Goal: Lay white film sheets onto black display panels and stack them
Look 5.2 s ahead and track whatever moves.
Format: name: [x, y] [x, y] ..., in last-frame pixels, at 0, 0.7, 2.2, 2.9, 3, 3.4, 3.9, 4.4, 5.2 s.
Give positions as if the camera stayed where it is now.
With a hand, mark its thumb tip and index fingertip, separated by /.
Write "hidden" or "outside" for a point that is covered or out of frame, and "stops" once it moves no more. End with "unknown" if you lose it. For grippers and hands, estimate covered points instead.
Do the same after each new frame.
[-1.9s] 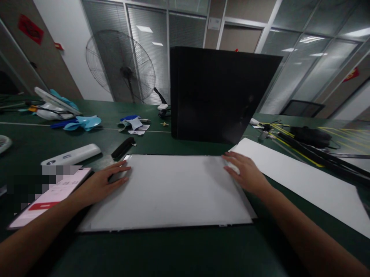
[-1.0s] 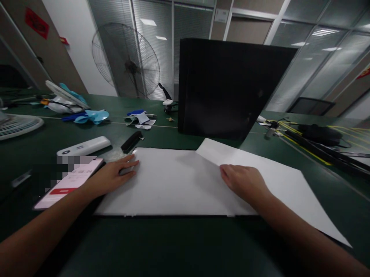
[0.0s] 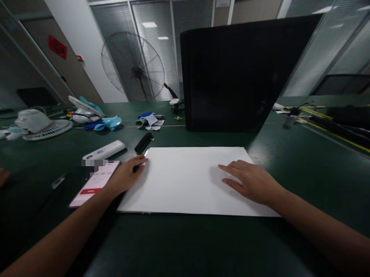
black display panel: [197, 180] [197, 180] [197, 173] [201, 171] [205, 172] [274, 189] [360, 210] [366, 189] outside
opaque white film sheet: [197, 178] [195, 179] [198, 171] [203, 168] [207, 168] [266, 169] [337, 171] hidden hidden
left hand: [147, 166]/[149, 160] [148, 168]/[148, 159] [142, 171]/[151, 162] [146, 173]/[156, 163] [146, 172]/[157, 163] [160, 176]/[166, 161] [158, 175]/[163, 167] stops
right hand: [225, 178]/[219, 166] [224, 186]/[216, 176] [241, 219]/[218, 207] [235, 193]/[226, 192] [239, 195]/[227, 192] unknown

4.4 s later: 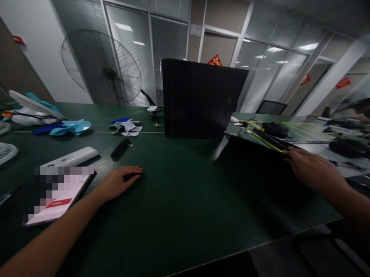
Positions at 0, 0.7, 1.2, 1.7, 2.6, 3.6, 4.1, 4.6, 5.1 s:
black display panel: [272, 171] [283, 154] [282, 154] [249, 164] [164, 191] [177, 189] stops
opaque white film sheet: hidden hidden hidden hidden [266, 163] [266, 163] [266, 163] [266, 163] [274, 164]
translucent grey film sheet: hidden hidden hidden hidden [253, 183] [221, 183] [199, 184] [172, 186] [173, 188]
left hand: [140, 177]/[143, 171] [140, 177]/[142, 172] [138, 178]/[142, 172] [134, 173]/[140, 169] [133, 173]/[134, 164] [134, 177]/[133, 165] [135, 182]/[135, 163] [136, 184]/[135, 164] [137, 183]/[139, 168]
right hand: [287, 159]/[286, 155] [299, 137]/[302, 134] [297, 137]/[297, 134] unknown

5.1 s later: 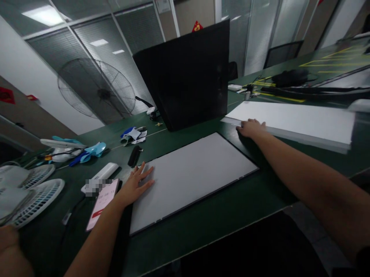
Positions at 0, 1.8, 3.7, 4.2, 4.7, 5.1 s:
opaque white film sheet: [289, 119] [186, 174] stops
translucent film sheet: hidden [245, 131] [245, 131] [245, 131] [245, 131] [293, 127]
left hand: [153, 181]/[152, 167] [151, 179]/[150, 169] [150, 180]/[148, 172] stops
right hand: [237, 126]/[242, 125] [194, 169]/[191, 160] unknown

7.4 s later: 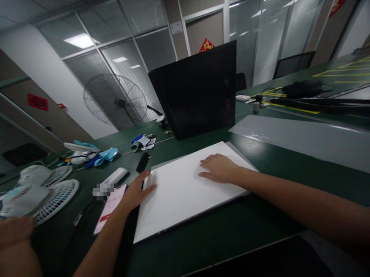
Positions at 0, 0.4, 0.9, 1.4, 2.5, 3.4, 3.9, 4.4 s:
glossy translucent film sheet: [304, 137] [304, 137] [304, 137] [304, 137] [316, 142] [257, 149] [203, 175] [196, 183]
right hand: [199, 174]/[202, 167] [198, 180]/[197, 170] [206, 164]/[202, 157] [227, 147]/[220, 139] [243, 136]/[256, 133] [211, 151]/[216, 147] [187, 188]/[189, 174] [196, 179]/[205, 173]

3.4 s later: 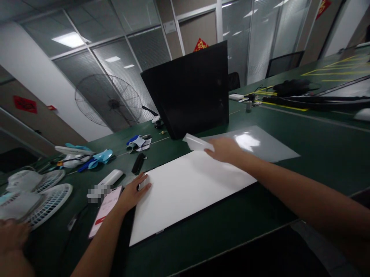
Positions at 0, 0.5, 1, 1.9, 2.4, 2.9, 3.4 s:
glossy translucent film sheet: [246, 146] [196, 173] [189, 182] [189, 185] [189, 186] [189, 186] [191, 181]
right hand: [206, 150]/[210, 145] [182, 187]/[185, 173] [191, 177]/[200, 171] [193, 175]/[199, 171] [194, 172]/[200, 169] [217, 145]/[222, 146] [218, 135]/[218, 137]

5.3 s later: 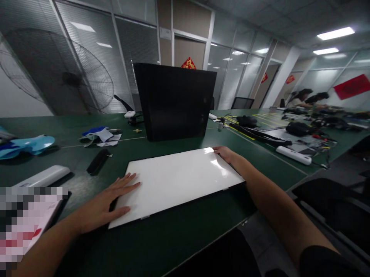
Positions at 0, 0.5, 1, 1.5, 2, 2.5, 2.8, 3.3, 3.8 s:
black display panel: [176, 181] [198, 178] [202, 190] [199, 196] [217, 182] [245, 165] [243, 148] [246, 136] [225, 146]
opaque white film sheet: [176, 179] [198, 176] [201, 189] [199, 194] [217, 180] [224, 146] hidden hidden hidden
glossy translucent film sheet: [176, 179] [199, 176] [201, 189] [197, 194] [213, 181] hidden hidden hidden hidden
left hand: [127, 208]/[137, 185] [127, 207]/[148, 188] [132, 206]/[151, 196] [137, 213]/[154, 204] [135, 189]/[138, 172] [129, 186]/[129, 175] [128, 186]/[130, 176] [128, 186]/[129, 177] [126, 182]/[129, 176]

